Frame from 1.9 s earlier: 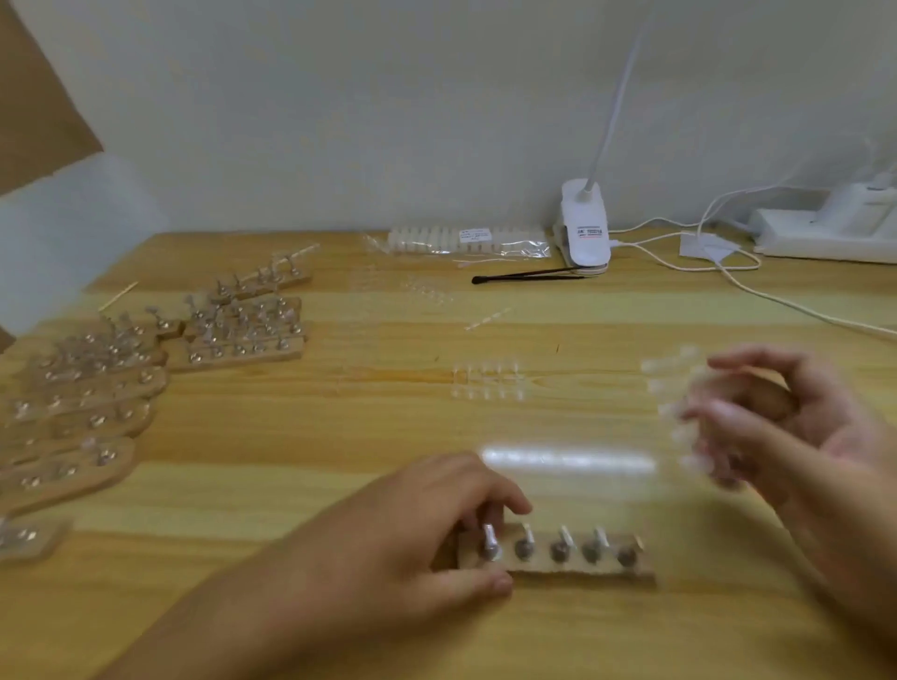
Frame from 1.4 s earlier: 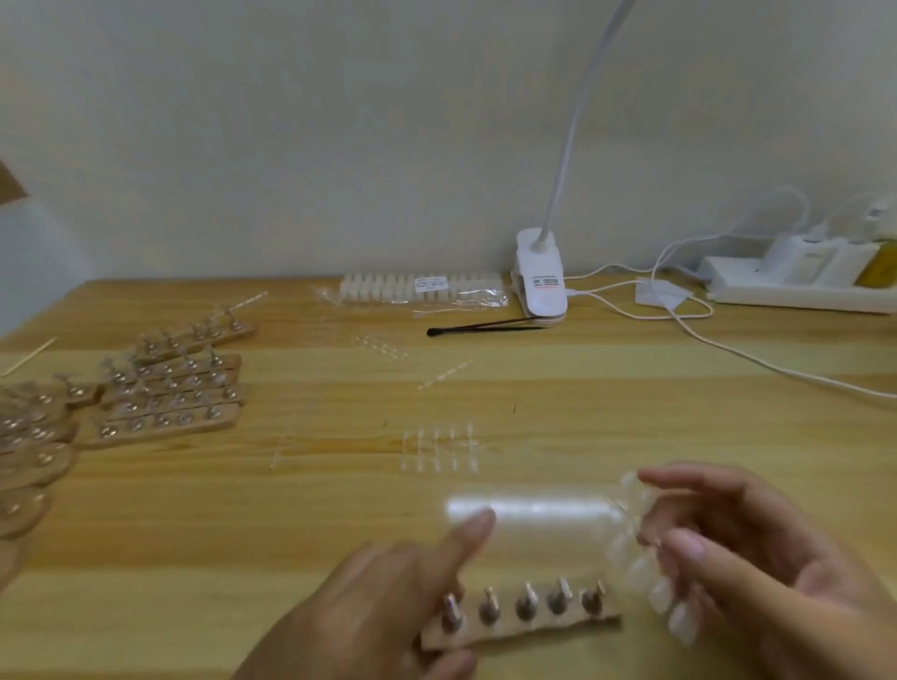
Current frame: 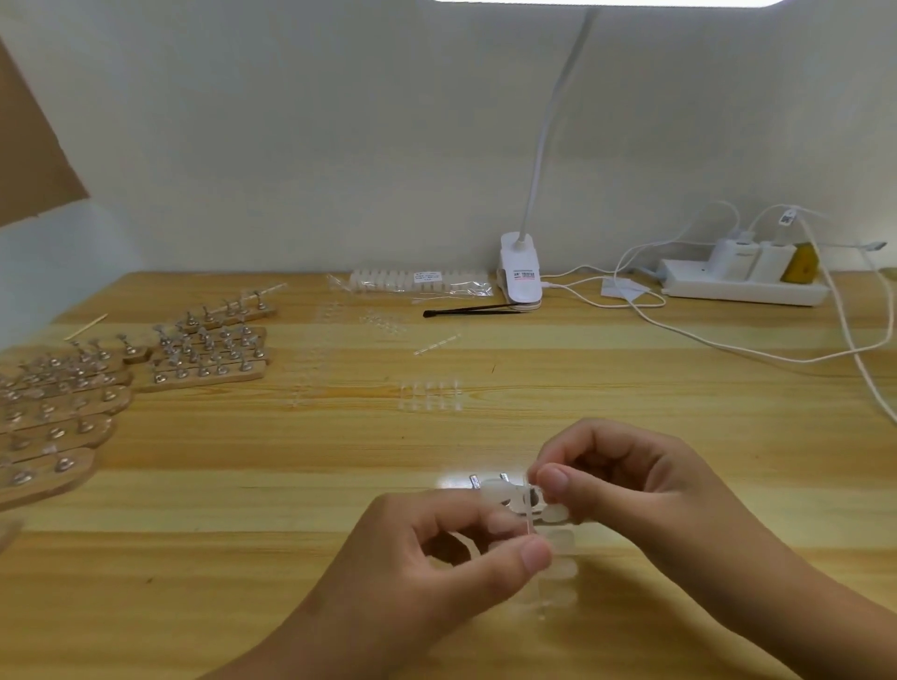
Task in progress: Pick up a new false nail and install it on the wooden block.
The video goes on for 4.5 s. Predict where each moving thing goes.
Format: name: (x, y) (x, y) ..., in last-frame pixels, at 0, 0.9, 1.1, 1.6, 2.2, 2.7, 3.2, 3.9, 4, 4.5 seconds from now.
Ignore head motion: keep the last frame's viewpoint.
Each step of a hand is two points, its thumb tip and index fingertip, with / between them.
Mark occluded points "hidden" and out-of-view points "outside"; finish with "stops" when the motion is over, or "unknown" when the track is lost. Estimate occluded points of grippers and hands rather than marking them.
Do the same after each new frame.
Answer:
wooden block with five metal nail stands: (530, 501) (530, 501) (530, 501) (530, 501) (530, 501) (530, 501) (523, 504) (535, 519) stops
strip of clear false nails: (535, 547) (547, 543) (580, 578) (608, 658) (608, 658) (608, 658) (608, 658) (608, 658) (608, 658) (572, 653)
clear false nail, largest: (549, 510) (525, 505) (531, 496) (545, 471) (513, 506) (512, 486) (489, 495) stops
small metal nail stand: (476, 485) (476, 485) (476, 485) (476, 485) (476, 485) (476, 485) (484, 516) stops
left hand: (554, 564)/(540, 550) (532, 543)/(537, 539) (543, 562)/(543, 556) (558, 589)/(547, 568) (516, 519)/(541, 520) (493, 544)/(476, 471) (507, 545)/(493, 525) (507, 572)/(498, 458) (510, 546)/(498, 445) (555, 644)/(522, 609)
right hand: (542, 484)/(536, 485) (544, 505)/(527, 517) (543, 528)/(540, 553) (570, 488)/(554, 486) (528, 525)/(509, 494) (525, 510)/(497, 468) (501, 511)/(476, 482) (546, 486)/(514, 452) (563, 530)/(543, 531) (553, 624)/(557, 592)

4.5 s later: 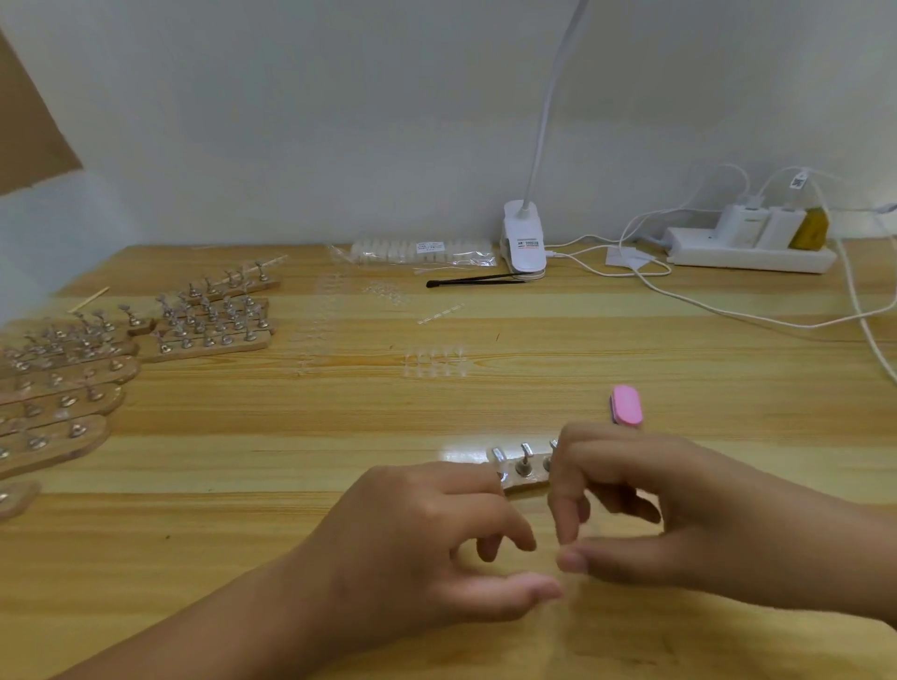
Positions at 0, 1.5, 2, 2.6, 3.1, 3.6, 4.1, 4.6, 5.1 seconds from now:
strip of clear false nails: (577, 596) (580, 524) (597, 563) (624, 621) (583, 558) (605, 669) (607, 674) (608, 660) (550, 486)
clear false nail: hidden (544, 495) (570, 477) (560, 453) (561, 466) (523, 449) stops
clear false nail: hidden hidden hidden (631, 580) (582, 515) hidden hidden hidden (545, 447)
clear false nail: hidden hidden hidden (664, 598) (608, 526) hidden hidden hidden hidden
clear false nail, smallest: hidden hidden hidden (694, 616) (633, 538) hidden hidden hidden hidden
left hand: (560, 588)/(529, 558) (548, 546)/(551, 578) (515, 530)/(482, 556) (574, 578)/(538, 634) (521, 530)/(508, 594) (559, 620)/(538, 663) (554, 621)/(530, 670) (565, 597)/(542, 662) (502, 483)/(507, 538)
right hand: (560, 568)/(564, 540) (553, 511)/(541, 498) (576, 508)/(573, 506) (561, 458)/(549, 455) (563, 488)/(550, 458) (520, 468)/(514, 443) (520, 469)/(515, 445) (508, 465)/(509, 419) (560, 461)/(544, 434)

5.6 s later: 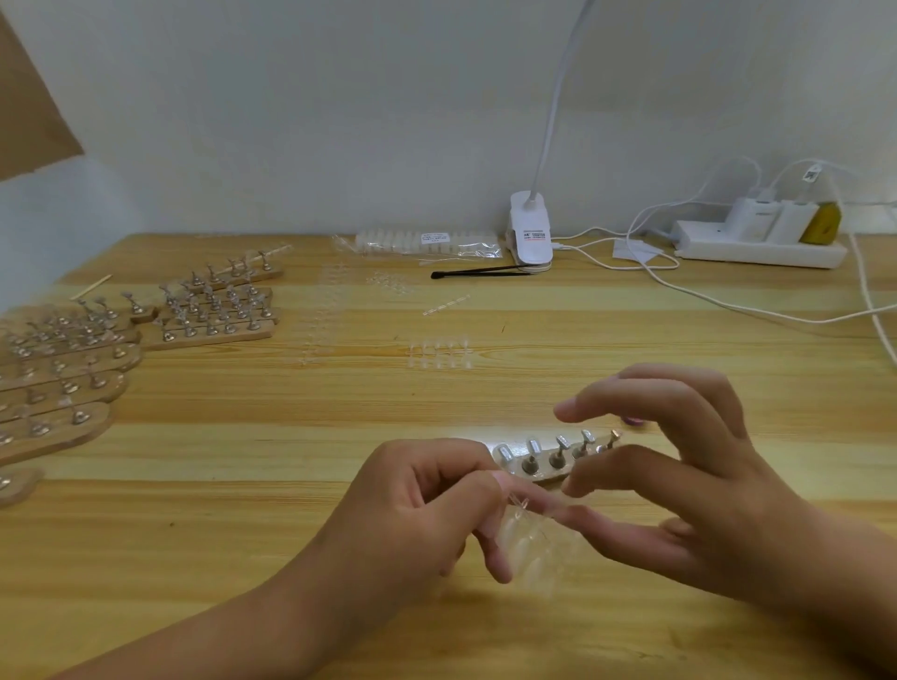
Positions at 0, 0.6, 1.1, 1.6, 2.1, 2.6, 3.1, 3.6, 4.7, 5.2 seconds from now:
strip of clear false nails: (540, 533) (595, 550) (603, 586) (603, 587) outside (607, 621) (541, 472) (546, 504) (562, 586) (565, 628)
clear false nail: (561, 501) (592, 452) (567, 456) (570, 459) (560, 442) stops
clear false nail: hidden hidden (640, 558) (633, 551) outside (642, 594) (566, 441) (574, 466) (551, 465) (589, 433)
clear false nail, smallest: hidden hidden (667, 575) (664, 576) (664, 597) (664, 617) hidden hidden (617, 572) (623, 627)
left hand: (507, 473)/(494, 537) (527, 546)/(501, 565) (529, 522)/(508, 587) (531, 512)/(513, 575) (551, 621)/(508, 666) (554, 560)/(530, 628) (500, 453)/(499, 511) (503, 495)/(486, 526) (484, 493)/(456, 546) (499, 527)/(474, 580)
right hand: (548, 482)/(564, 475) (592, 459)/(588, 466) (576, 461)/(563, 454) (574, 469)/(563, 438) (563, 454)/(553, 435) (574, 423)/(572, 362) (569, 452)/(559, 437) (563, 475)/(558, 473) (563, 481)/(535, 450) (596, 443)/(573, 423)

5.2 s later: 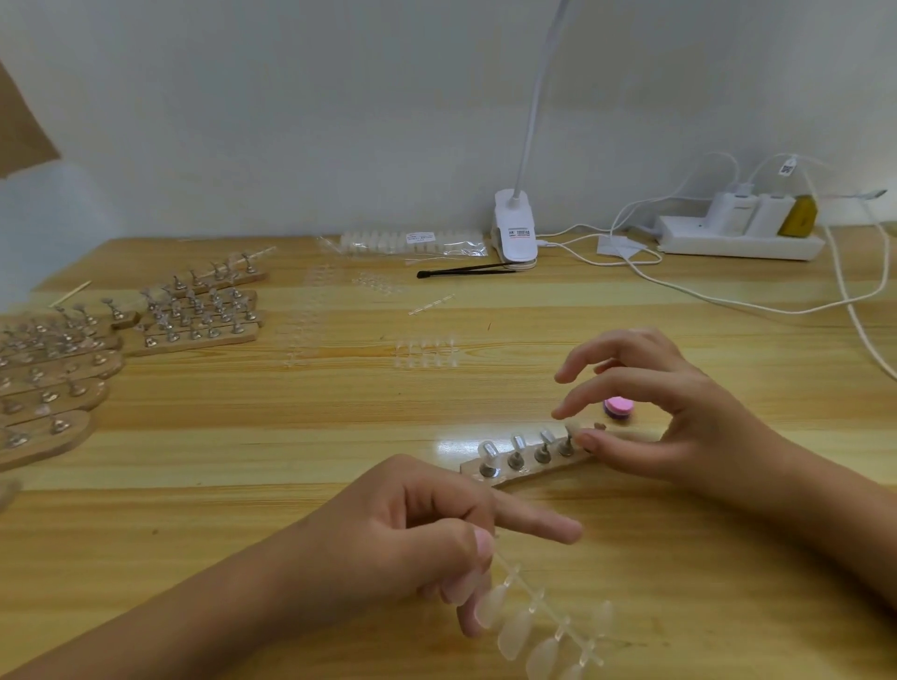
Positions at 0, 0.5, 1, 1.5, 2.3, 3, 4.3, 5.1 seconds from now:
wooden block with five metal nail stands: (535, 460) (535, 460) (535, 460) (535, 460) (535, 460) (535, 460) (500, 455) (500, 455)
strip of clear false nails: (547, 620) (546, 629) (543, 480) (518, 460) (407, 392) stops
clear false nail, largest: (488, 449) (488, 449) (488, 449) (488, 449) (488, 449) hidden (463, 464) (463, 465)
clear false nail: (519, 442) (519, 442) (519, 442) (519, 442) (519, 442) hidden (488, 442) (488, 443)
clear false nail: (547, 436) (547, 436) (547, 436) (547, 436) (547, 436) hidden (511, 428) (510, 429)
clear false nail: (572, 428) (571, 431) (570, 429) (570, 429) (570, 429) hidden (527, 416) (527, 417)
clear false nail, smallest: (603, 617) (603, 627) (590, 445) (569, 438) (620, 310) (514, 444) (555, 395) (544, 406)
small metal nail stand: (489, 467) (489, 467) (489, 467) (489, 467) (489, 467) hidden (463, 481) (463, 481)
left hand: (482, 523)/(456, 576) (490, 542)/(460, 598) (481, 461)/(479, 517) (466, 437)/(473, 501) (401, 362)/(412, 409) (507, 448)/(549, 456) (491, 515)/(500, 427) (490, 517)/(499, 418)
right hand: (578, 437)/(556, 418) (575, 437)/(558, 426) (603, 409)/(580, 417) (562, 433)/(576, 429) (648, 324)/(622, 313) (537, 468)/(514, 437) (570, 410)/(546, 393) (554, 422)/(530, 401)

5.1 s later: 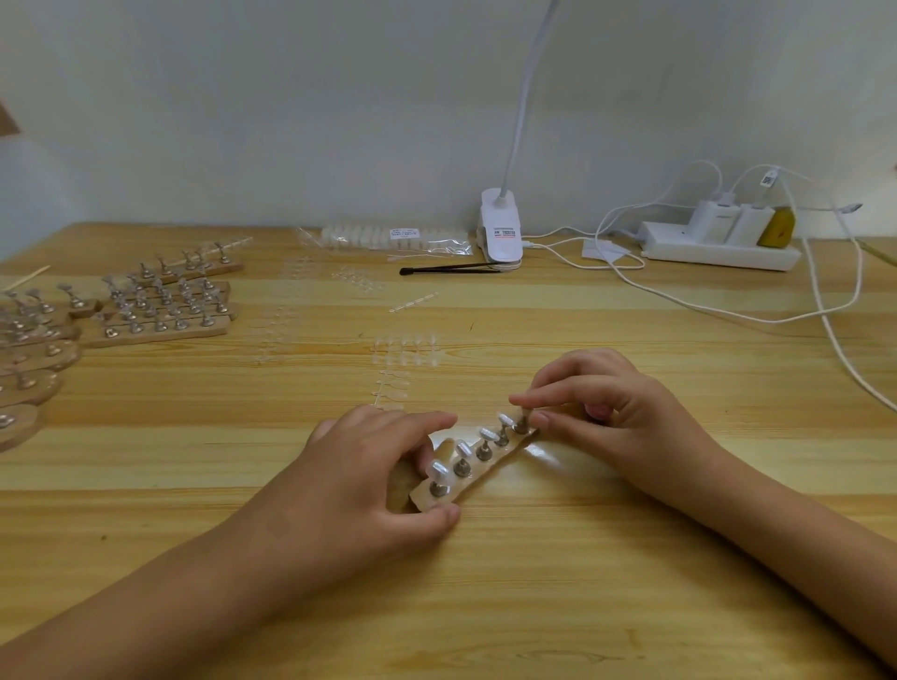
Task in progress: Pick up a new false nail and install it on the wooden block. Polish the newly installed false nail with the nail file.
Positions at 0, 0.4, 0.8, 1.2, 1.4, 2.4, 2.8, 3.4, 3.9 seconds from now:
wooden block with five metal nail stands: (476, 461) (476, 459) (521, 567) stops
pink and purple nail file: (597, 408) (597, 408) (588, 395) (551, 380) (554, 391) (556, 381) (526, 430) (530, 397) (514, 427)
clear false nail, largest: (439, 470) (439, 470) (496, 461) (496, 461) (499, 464) (488, 433) (473, 430) (479, 444) (481, 441)
clear false nail: (464, 449) (464, 448) (513, 520) stops
clear false nail: (488, 435) (488, 434) (535, 555) stops
clear false nail: (506, 421) (506, 419) (560, 592) stops
clear false nail, smallest: (524, 409) (525, 406) (586, 642) stops
small metal nail stand: (439, 487) (439, 487) (493, 477) (493, 477) (497, 478) (483, 449) (473, 446) (476, 458) (478, 454)
left hand: (465, 524)/(478, 421) (473, 526)/(476, 417) (466, 511)/(494, 424) (498, 485)/(515, 450) (502, 483)/(512, 459) (492, 461)/(497, 448) (491, 455)/(488, 445) (491, 467)/(485, 464) (493, 462)/(487, 464)
right hand: (534, 426)/(511, 404) (589, 381)/(568, 324) (597, 423)/(571, 380) (566, 384)/(516, 372) (550, 419)/(529, 375) (553, 434)/(535, 360) (525, 466)/(531, 387) (534, 434)/(529, 375) (512, 460)/(502, 404)

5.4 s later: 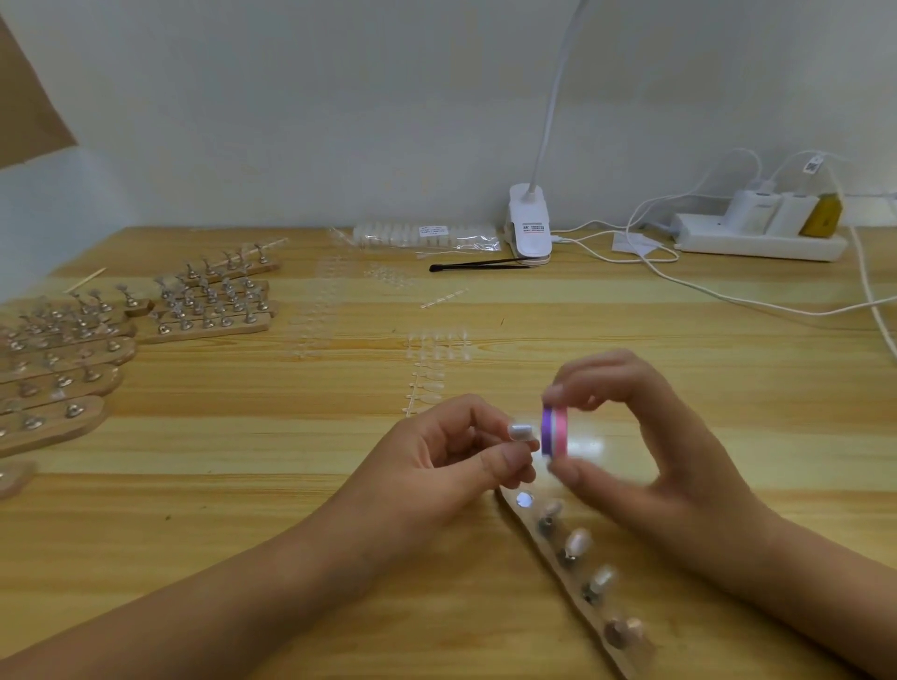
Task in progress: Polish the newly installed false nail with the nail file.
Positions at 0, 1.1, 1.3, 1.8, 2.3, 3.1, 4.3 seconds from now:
pink and purple nail file: (555, 430) (550, 441) (571, 441) (563, 434) (569, 402) (572, 409) (556, 402)
right hand: (552, 450)/(555, 396) (547, 465)/(554, 407) (560, 460)/(565, 400) (553, 460)/(556, 397) (564, 437)/(564, 378) (561, 433)/(559, 376) (551, 439)/(554, 375)

